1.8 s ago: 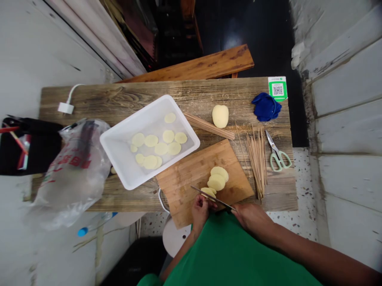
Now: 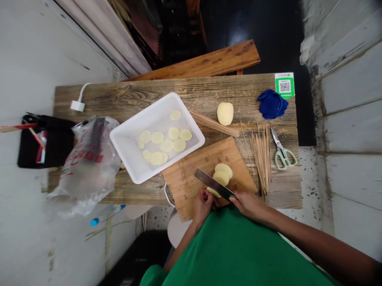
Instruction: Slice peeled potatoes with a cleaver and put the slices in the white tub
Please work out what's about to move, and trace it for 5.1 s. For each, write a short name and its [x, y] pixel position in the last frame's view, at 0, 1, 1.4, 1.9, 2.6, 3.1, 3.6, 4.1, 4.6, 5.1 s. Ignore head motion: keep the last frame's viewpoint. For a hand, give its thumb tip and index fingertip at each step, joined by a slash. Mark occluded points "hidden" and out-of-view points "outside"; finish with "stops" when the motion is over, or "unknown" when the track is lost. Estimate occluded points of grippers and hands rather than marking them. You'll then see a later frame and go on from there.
steel cleaver with green handle: [217, 186] [230, 175] [247, 171] [247, 172] [225, 184] [193, 157] [213, 132] [236, 148] [250, 151] [266, 155]
pile of potato slices: [221, 176] [221, 176] [221, 176] [221, 176] [215, 182] [175, 154] [169, 136] stops
small potato end piece: [213, 192] [209, 188] [201, 186] [196, 186] hidden hidden hidden hidden hidden hidden
left hand: [213, 192]/[208, 196] [209, 191]/[205, 184] [205, 186]/[203, 186] [197, 186]/[200, 181] [215, 195]/[209, 168] [182, 166]/[167, 140] [165, 138]/[153, 130] [179, 137]/[171, 126] [163, 148]/[151, 140] [232, 120]/[226, 105]
right hand: [230, 198]/[233, 203] [241, 189]/[244, 197] [252, 186]/[255, 193] [253, 187]/[258, 195] [231, 197]/[237, 203] [204, 173]/[204, 178] [221, 151]/[220, 157] [241, 169]/[247, 174] [256, 172]/[260, 177] [271, 179]/[274, 186]

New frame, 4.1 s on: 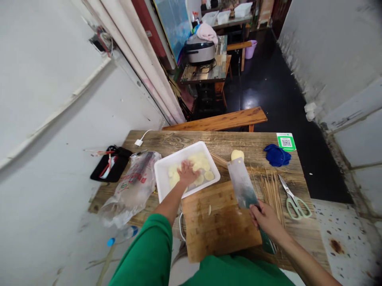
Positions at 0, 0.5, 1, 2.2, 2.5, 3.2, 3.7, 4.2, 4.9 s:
steel cleaver with green handle: [244, 186] [256, 191] [270, 197] [236, 220] [234, 228] [237, 234] [232, 228] [231, 228] [229, 224]
whole peeled potato: [238, 156] [238, 156] [239, 157] [223, 226] [221, 224] [221, 225] [221, 227] stops
left hand: [199, 171]/[194, 162] [185, 179]/[178, 171] [242, 164]/[238, 152] [222, 239]/[224, 216] [215, 234]/[221, 223] [215, 234]/[222, 226] [214, 235]/[220, 229] [216, 233]/[221, 227] [214, 234]/[221, 226]
right hand: [248, 205]/[253, 211] [261, 210]/[266, 217] [275, 220]/[281, 229] [261, 240]/[254, 235] [267, 251]/[256, 240] [268, 257]/[259, 243] [261, 247]/[252, 237] [260, 245]/[251, 238] [256, 242]/[248, 234]

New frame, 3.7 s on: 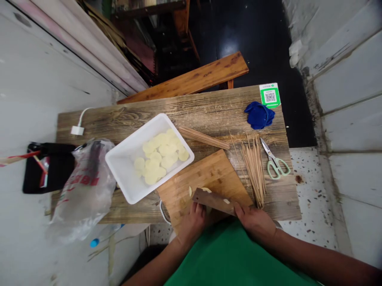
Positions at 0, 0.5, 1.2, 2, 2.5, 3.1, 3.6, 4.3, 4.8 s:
steel cleaver with green handle: [216, 203] [215, 204] [212, 200] [217, 205] [207, 194] [215, 206] [208, 196] [209, 199] [210, 201]
right hand: [244, 213]/[236, 205] [243, 214]/[235, 207] [239, 211]/[231, 204] [247, 217]/[239, 215] [232, 206]/[226, 201] [245, 217]/[238, 215] [234, 207]/[228, 203] unknown

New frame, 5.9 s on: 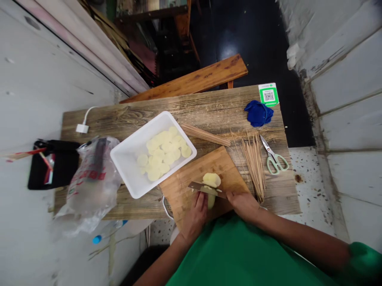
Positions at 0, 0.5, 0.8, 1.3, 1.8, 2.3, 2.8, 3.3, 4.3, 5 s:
steel cleaver with green handle: [210, 191] [219, 202] [219, 201] [209, 190] [220, 202] [214, 196] [216, 202] [217, 201] [219, 203] [210, 192]
right hand: [236, 201]/[229, 198] [249, 213]/[243, 212] [248, 213]/[243, 212] [235, 200]/[230, 198] [249, 214]/[244, 213] [240, 206]/[233, 202] [246, 214]/[241, 212] [246, 212]/[241, 212] [250, 216]/[245, 215] [237, 202]/[231, 200]

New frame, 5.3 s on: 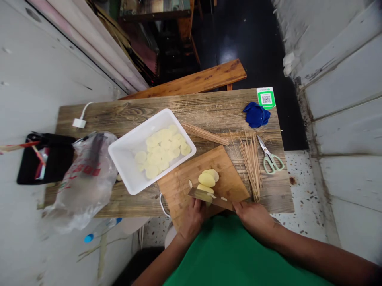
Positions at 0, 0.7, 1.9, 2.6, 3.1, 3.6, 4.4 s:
right hand: [240, 210]/[235, 208] [242, 209]/[236, 209] [242, 210]/[237, 211] [246, 216]/[242, 216] [243, 211]/[238, 211] [236, 207]/[229, 204] unknown

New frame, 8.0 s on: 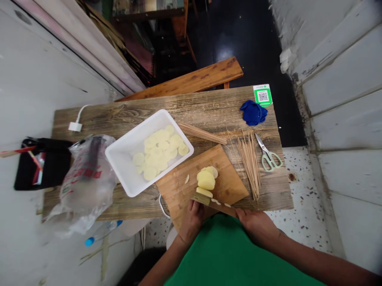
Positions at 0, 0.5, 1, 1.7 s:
right hand: [244, 220]/[239, 219] [237, 216]/[234, 214] unknown

